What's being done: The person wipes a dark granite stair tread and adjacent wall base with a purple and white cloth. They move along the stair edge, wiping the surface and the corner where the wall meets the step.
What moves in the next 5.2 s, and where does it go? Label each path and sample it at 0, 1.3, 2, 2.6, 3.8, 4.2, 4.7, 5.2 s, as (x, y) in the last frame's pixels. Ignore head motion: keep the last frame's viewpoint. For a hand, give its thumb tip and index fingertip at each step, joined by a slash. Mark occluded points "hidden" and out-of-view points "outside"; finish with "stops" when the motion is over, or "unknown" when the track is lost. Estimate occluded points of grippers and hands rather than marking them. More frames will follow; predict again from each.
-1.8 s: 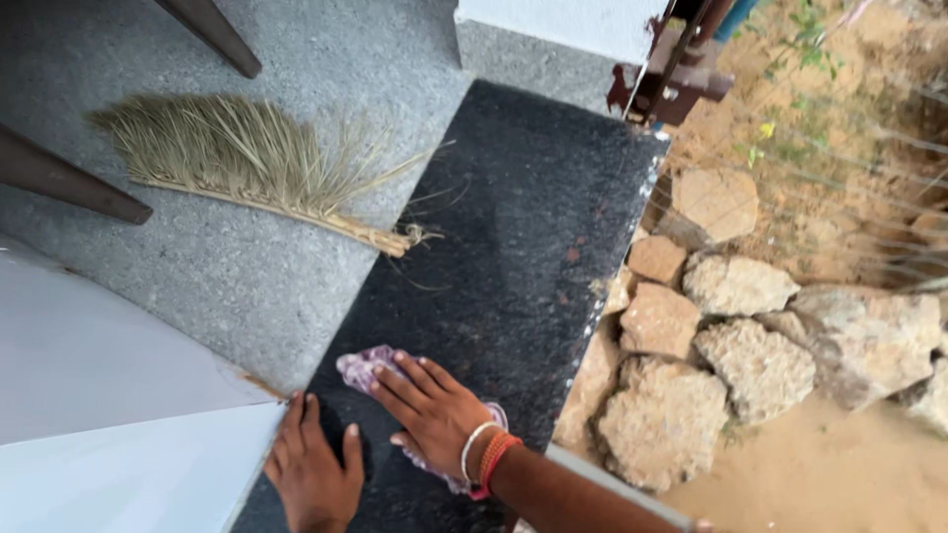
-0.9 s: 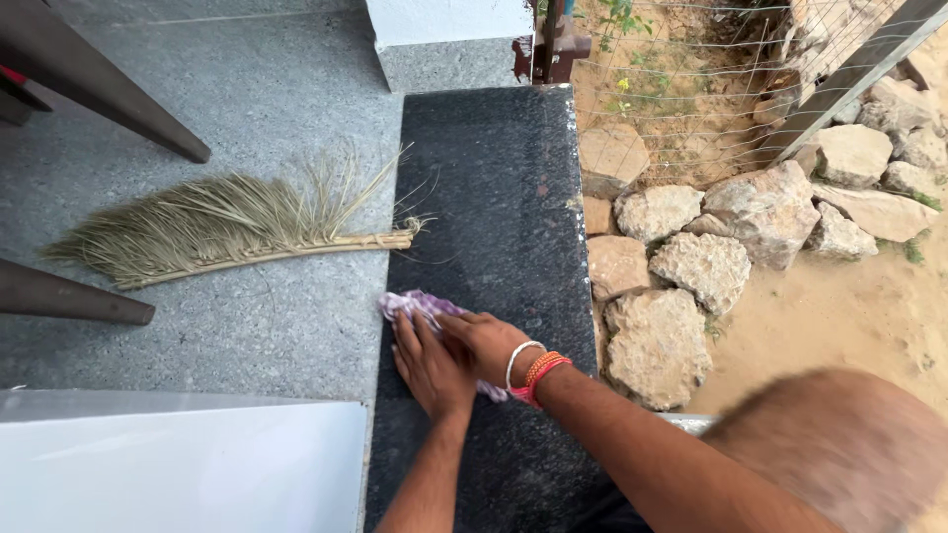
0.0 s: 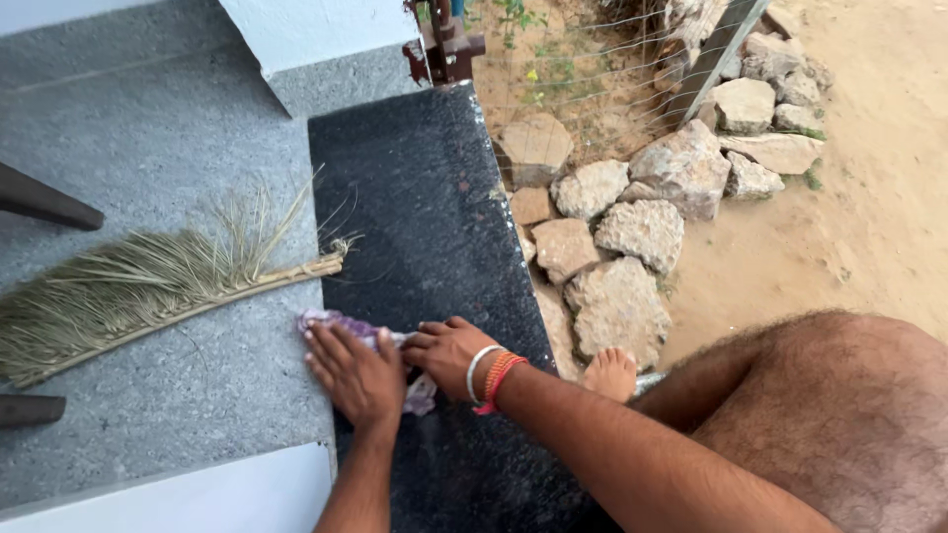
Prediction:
purple and white checked cloth: (370, 348) (329, 381) (309, 410) (228, 452) (165, 458) (190, 407) (317, 411) (389, 329)
left hand: (380, 334)/(327, 325) (322, 362)/(257, 374) (284, 395)/(215, 422) (220, 403)/(164, 457) (107, 436)/(49, 513) (149, 365)/(79, 421) (272, 386)/(209, 438) (351, 305)/(320, 302)
right hand: (430, 376)/(406, 355) (381, 393)/(356, 330) (384, 379)/(356, 327) (370, 380)/(353, 326) (369, 369)/(352, 319) (364, 367)/(348, 317) (381, 368)/(353, 319) (370, 322)/(352, 296)

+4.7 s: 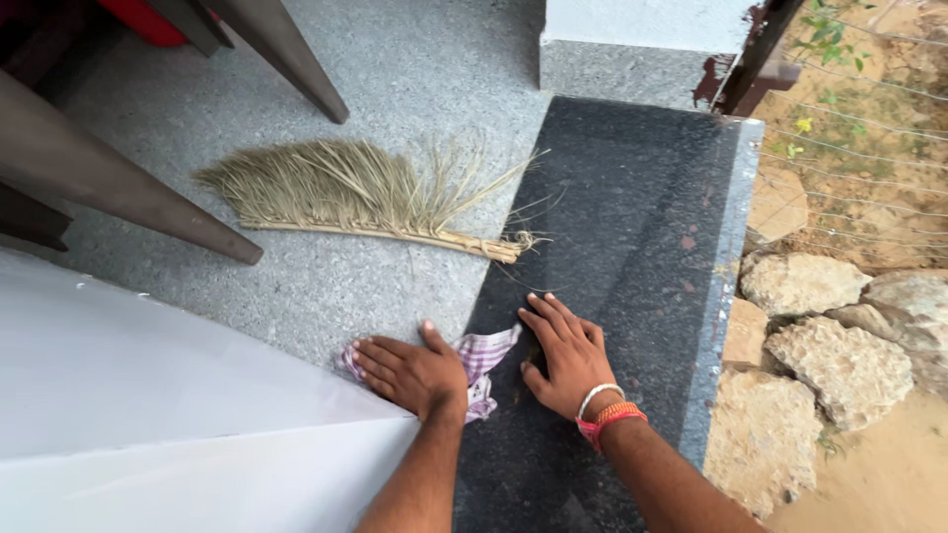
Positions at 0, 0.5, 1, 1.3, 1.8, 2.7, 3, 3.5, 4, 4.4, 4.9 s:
purple and white checked cloth: (449, 367) (553, 339) (575, 347) (574, 341) (580, 340) (582, 334) (588, 358) (512, 336) (366, 301) (326, 256) (315, 235)
dried palm-leaf hand broom: (353, 195) (353, 195) (343, 185) (324, 175) (261, 152) (191, 129) stops
left hand: (425, 325)/(364, 339) (528, 297)/(500, 277) (490, 244)/(463, 245) (410, 264)/(392, 257) (202, 218)/(207, 231) (382, 208)/(342, 226) (552, 290)/(523, 266) (536, 316)/(484, 298) (364, 277)/(302, 305) (342, 224)/(280, 243) (344, 205)/(278, 210)
right hand: (527, 369)/(524, 311) (544, 326)/(539, 293) (523, 357)/(508, 323) (525, 355)/(510, 323) (532, 358)/(516, 318) (532, 345)/(522, 309) (568, 320)/(562, 288) (567, 326)/(556, 312) (570, 308)/(615, 240) (565, 308)/(612, 236) (556, 312)/(607, 227)

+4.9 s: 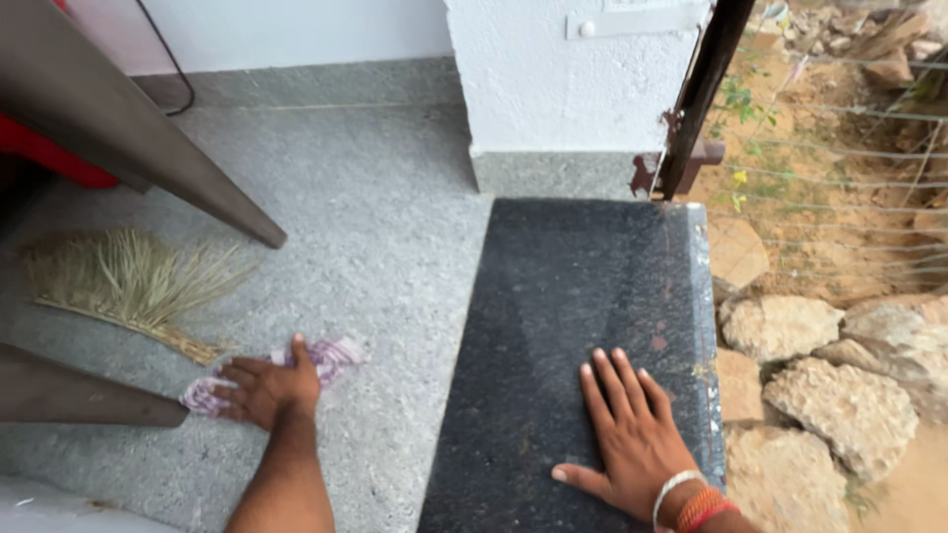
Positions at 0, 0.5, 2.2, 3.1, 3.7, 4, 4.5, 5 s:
purple and white checked cloth: (274, 378) (306, 313) hidden (396, 179) (363, 189) (287, 181) (294, 170) (338, 116)
left hand: (306, 339)/(231, 355) (328, 287)/(242, 291) unknown
right hand: (553, 471)/(593, 368) (543, 438)/(579, 326) (495, 305)/(475, 281) (485, 357)/(476, 289) (411, 268)/(433, 203) (398, 264)/(420, 204) (309, 288)/(309, 223) (339, 274)/(333, 218)

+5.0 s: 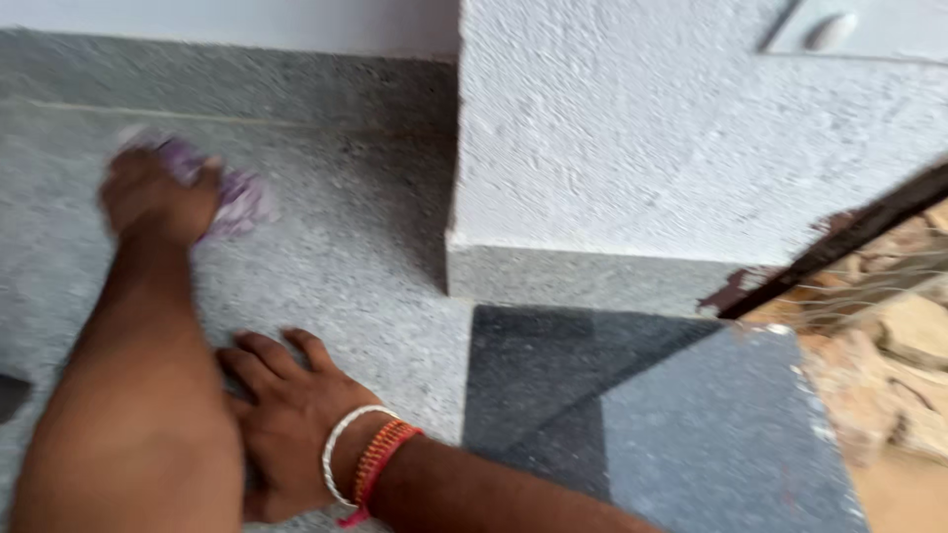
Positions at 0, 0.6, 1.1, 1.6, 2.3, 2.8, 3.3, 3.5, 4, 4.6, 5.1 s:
purple and white checked cloth: (200, 181) (413, 216) (431, 256) (461, 454) (599, 465) outside outside outside outside outside outside
left hand: (208, 172)/(126, 152) (406, 195)/(408, 141) (445, 213)/(452, 162) (454, 430)/(456, 362) (583, 457)/(570, 400) outside outside outside outside outside outside
right hand: (238, 509)/(213, 402) outside/(254, 472) outside outside outside outside outside outside outside outside outside

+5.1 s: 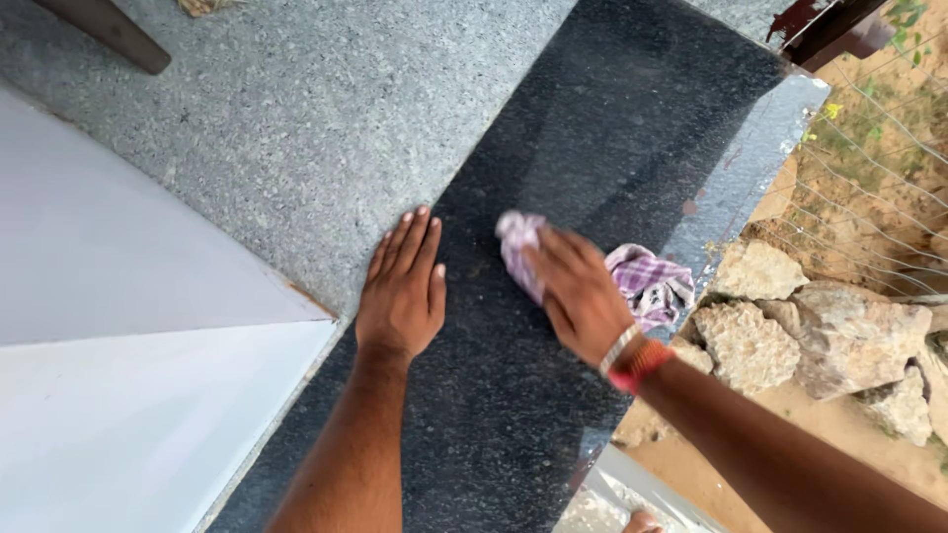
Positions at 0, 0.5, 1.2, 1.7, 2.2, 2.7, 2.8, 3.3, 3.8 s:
purple and white checked cloth: (600, 274) (538, 417) (439, 365) (454, 255) (537, 165) (613, 208) (659, 154) (502, 292) (535, 215)
left hand: (438, 266)/(432, 217) (438, 269)/(434, 223) (363, 267)/(361, 224) (338, 273)/(335, 263) (379, 225)/(348, 207) (384, 241)/(351, 221) (384, 237)/(352, 218) (389, 231)/(356, 210) (392, 229)/(362, 210)
right hand: (550, 294)/(524, 251) (504, 455)/(461, 436) (367, 423)/(334, 375) (398, 287)/(376, 235) (494, 170)/(481, 119) (550, 243)/(527, 181) (591, 174)/(586, 109) (501, 362)/(487, 328) (472, 276)/(447, 255)

